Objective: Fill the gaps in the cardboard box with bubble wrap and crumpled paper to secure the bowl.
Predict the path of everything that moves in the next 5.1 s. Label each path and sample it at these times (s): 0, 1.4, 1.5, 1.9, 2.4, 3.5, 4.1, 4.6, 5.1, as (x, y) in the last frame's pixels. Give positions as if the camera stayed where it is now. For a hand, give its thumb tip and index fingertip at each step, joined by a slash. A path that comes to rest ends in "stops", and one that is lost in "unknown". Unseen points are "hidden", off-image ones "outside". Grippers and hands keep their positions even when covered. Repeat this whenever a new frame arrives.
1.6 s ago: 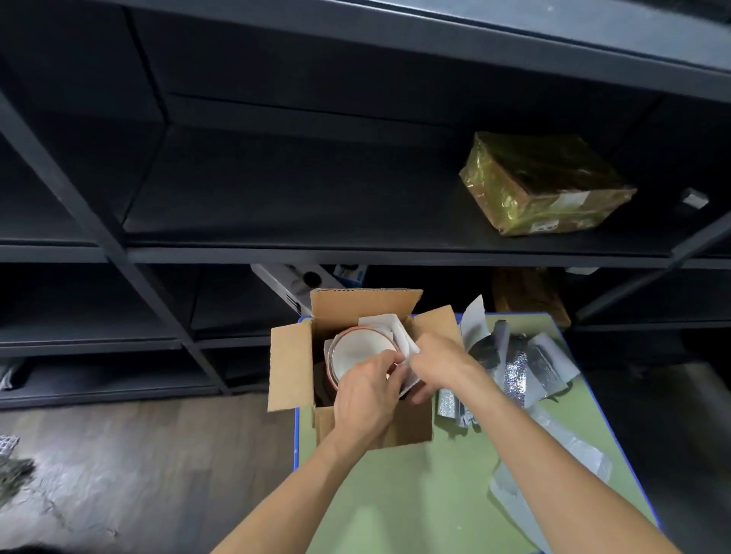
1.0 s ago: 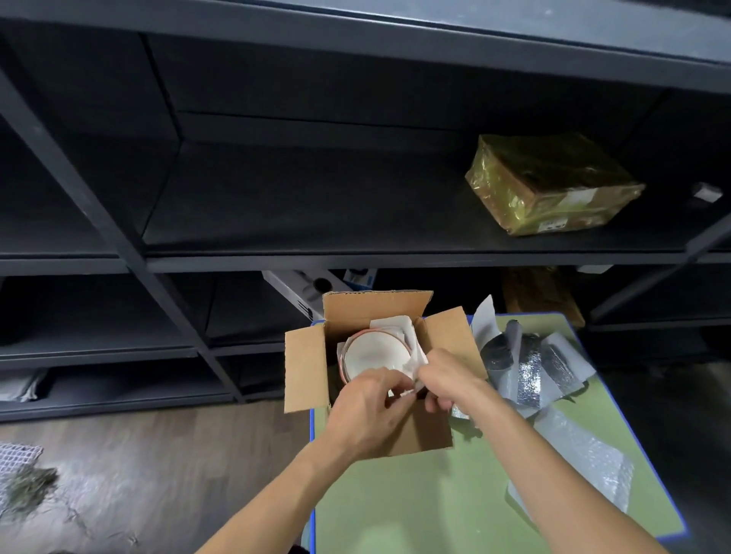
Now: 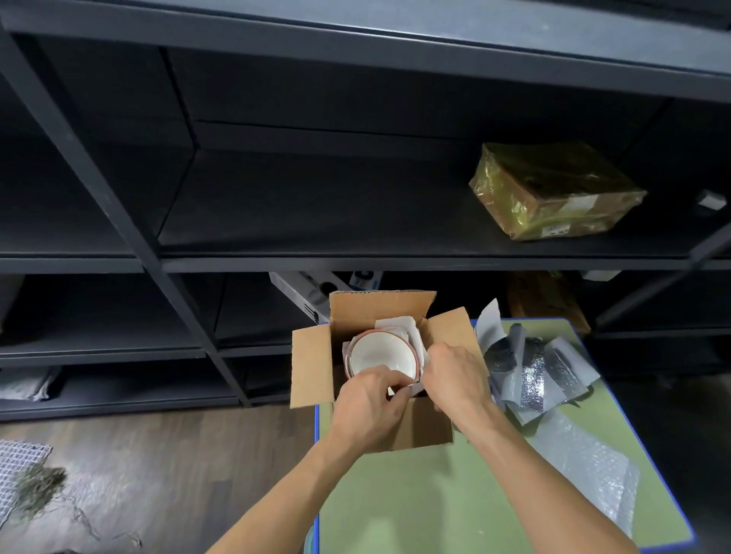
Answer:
white bubble wrap sheet: (420, 366) (416, 391) (417, 389) (418, 391) (430, 356) (427, 359) (433, 370) stops
white bubble wrap sheet: (588, 471) (588, 471) (588, 471) (588, 471) (588, 471) (588, 471) (588, 471) (588, 471) (586, 486)
left hand: (406, 383)/(411, 383) (352, 354)/(363, 344) (352, 355)/(363, 347) (368, 342)/(370, 345) (406, 385)/(398, 397) (414, 383)/(401, 393) (459, 408)/(450, 422) (545, 478)/(536, 466) (547, 465)/(521, 435)
right hand: (443, 366)/(436, 372) (410, 342)/(405, 334) (408, 342)/(403, 335) (424, 351)/(413, 324) (432, 364)/(433, 339) (442, 365)/(430, 345) (476, 398)/(463, 394) (576, 470)/(558, 454) (624, 511)/(619, 488)

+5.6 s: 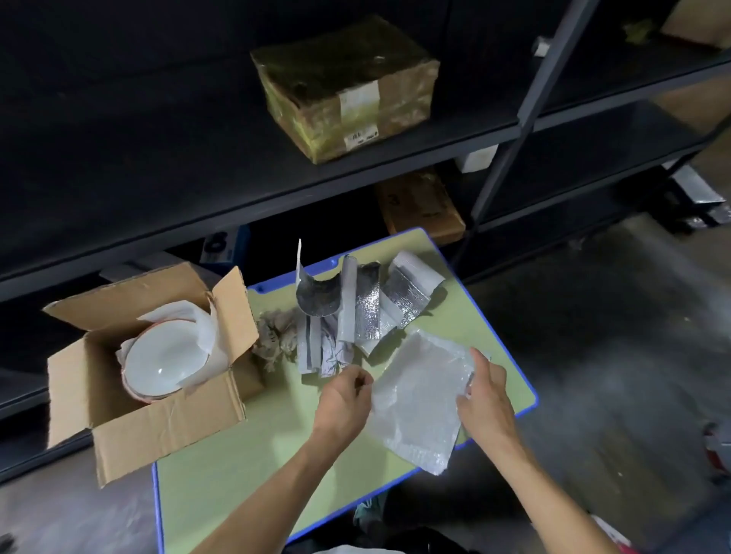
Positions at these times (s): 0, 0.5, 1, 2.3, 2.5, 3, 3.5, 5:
white bubble wrap sheet: (418, 400) (379, 409) (308, 406) (48, 381) (44, 384) (49, 390) (71, 390) (68, 348)
left hand: (365, 389)/(372, 389) (321, 371)/(335, 362) (235, 383)/(246, 364) (86, 392)/(35, 361) (50, 396)/(43, 366) (35, 426)/(48, 385) (61, 415)/(50, 385) (54, 387)/(46, 384)
right hand: (462, 398)/(471, 352) (397, 372)/(405, 364) (298, 340)/(298, 342) (46, 333)/(4, 363) (58, 332)/(22, 355) (84, 320)/(59, 342) (108, 327)/(78, 349) (133, 408)/(115, 412)

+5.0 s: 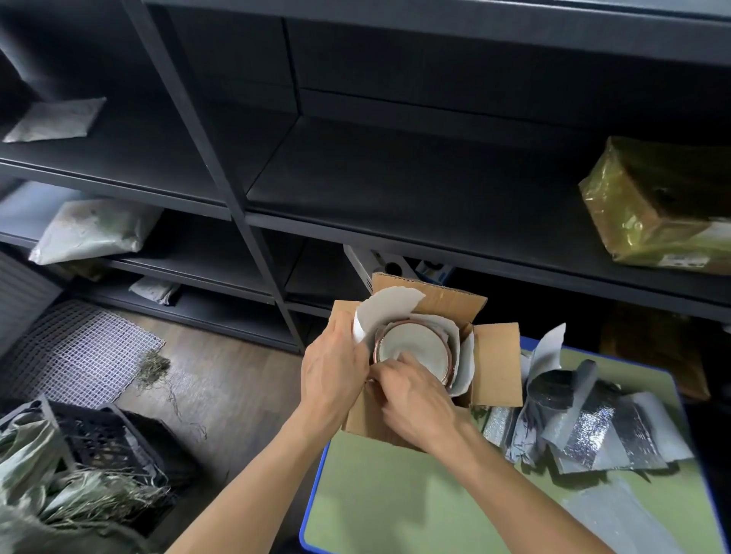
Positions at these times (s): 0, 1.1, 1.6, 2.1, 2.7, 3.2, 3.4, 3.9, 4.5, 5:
white bubble wrap sheet: (377, 313) (380, 324) (382, 329) (371, 329) (373, 320) (370, 324) (372, 331) (374, 333) (382, 325) (383, 323)
left hand: (358, 336)/(354, 330) (360, 342)/(354, 345) (376, 348)/(369, 346) (358, 336)/(351, 347) (366, 345)/(360, 329) (366, 329)/(356, 334) (359, 343)/(355, 340) (364, 342)/(357, 347) (374, 327)/(366, 336) (370, 328)/(367, 339)
right hand: (390, 387)/(372, 378) (418, 331)/(404, 325) (417, 323)/(391, 303) (391, 316)/(378, 316) (392, 304)/(368, 304) (385, 306)/(370, 302) (392, 314)/(379, 315) (399, 325)/(387, 321) (422, 324)/(410, 321) (418, 335)/(404, 325)

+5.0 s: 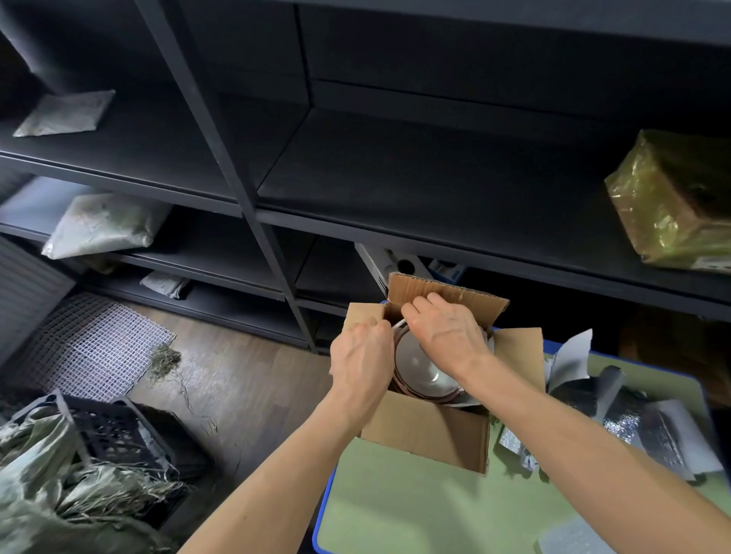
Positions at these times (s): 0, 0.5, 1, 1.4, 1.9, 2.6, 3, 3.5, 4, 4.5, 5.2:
white bubble wrap sheet: (571, 539) (571, 539) (571, 539) (571, 539) (571, 539) outside outside outside (449, 403) (354, 317) (396, 334)
left hand: (386, 331)/(382, 343) (385, 327)/(387, 339) (392, 362)/(394, 372) (440, 427)/(427, 443) (569, 535)/(560, 528) (567, 541)/(574, 533) (595, 551)/(580, 502) (549, 451)/(551, 443) (392, 356)/(400, 348) (365, 330)/(348, 350) (375, 355)/(371, 359)
right hand: (435, 339)/(420, 329) (435, 331)/(430, 324) (479, 364)/(479, 372) (495, 420)/(492, 425) (593, 544)/(590, 526) outside outside (603, 476)/(590, 474) (480, 335)/(450, 327) (412, 280)/(390, 281) (433, 288)/(402, 293)

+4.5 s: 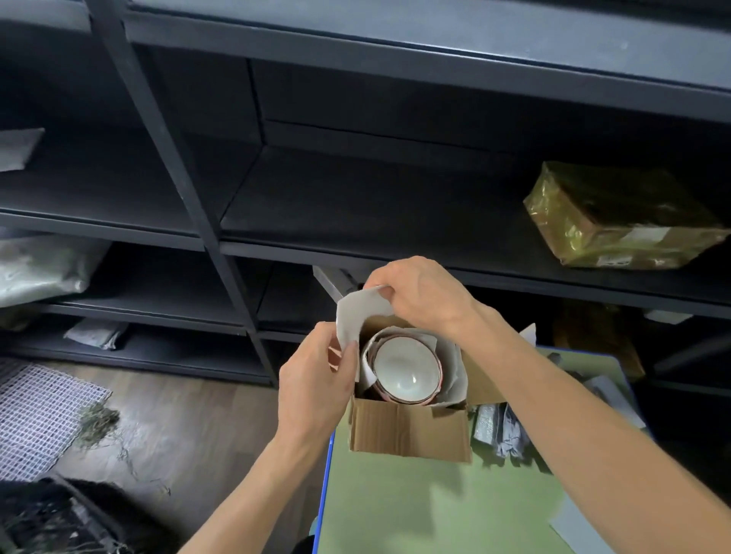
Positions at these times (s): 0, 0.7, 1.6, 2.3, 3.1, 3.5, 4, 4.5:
white bubble wrap sheet: (358, 320) (380, 333) (376, 346) (367, 373) (382, 388) stops
left hand: (353, 340)/(344, 358) (363, 363)/(361, 367) (366, 377)/(357, 390) (362, 324)/(357, 330) (366, 342)/(363, 351) (366, 345)/(362, 352) (373, 347)/(362, 356) (370, 358)/(358, 365)
right hand: (389, 291)/(368, 295) (407, 297)/(380, 304) (385, 305)/(389, 305) (379, 370)/(375, 366) (419, 402)/(406, 400) (422, 396)/(409, 398) (426, 394)/(410, 394) (398, 385)/(405, 392)

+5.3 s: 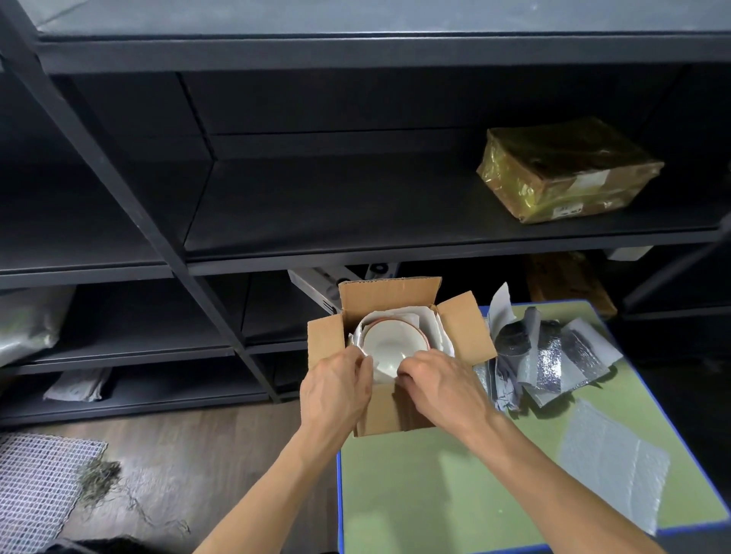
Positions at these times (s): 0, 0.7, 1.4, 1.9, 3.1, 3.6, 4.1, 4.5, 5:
white bubble wrap sheet: (377, 375) (358, 361) stops
small white foil-backed padding piece: (501, 316) (501, 316) (514, 314) (566, 359) (510, 376) (483, 373) (427, 351) (414, 348) (420, 379)
left hand: (364, 354)/(358, 373) (501, 376)/(493, 389) (520, 362)/(514, 361) (597, 364)/(583, 310) (502, 335)/(507, 336) (452, 315)/(471, 329) (405, 318)/(428, 321) (407, 329)/(408, 316) (410, 363)/(410, 357)
right hand: (399, 373)/(409, 382) (530, 368)/(530, 377) (550, 323)/(568, 332) (599, 333)/(580, 331) (520, 334)/(516, 332) (500, 352)/(474, 319) (440, 348)/(425, 322) (419, 334)/(421, 322) (422, 343)/(418, 348)

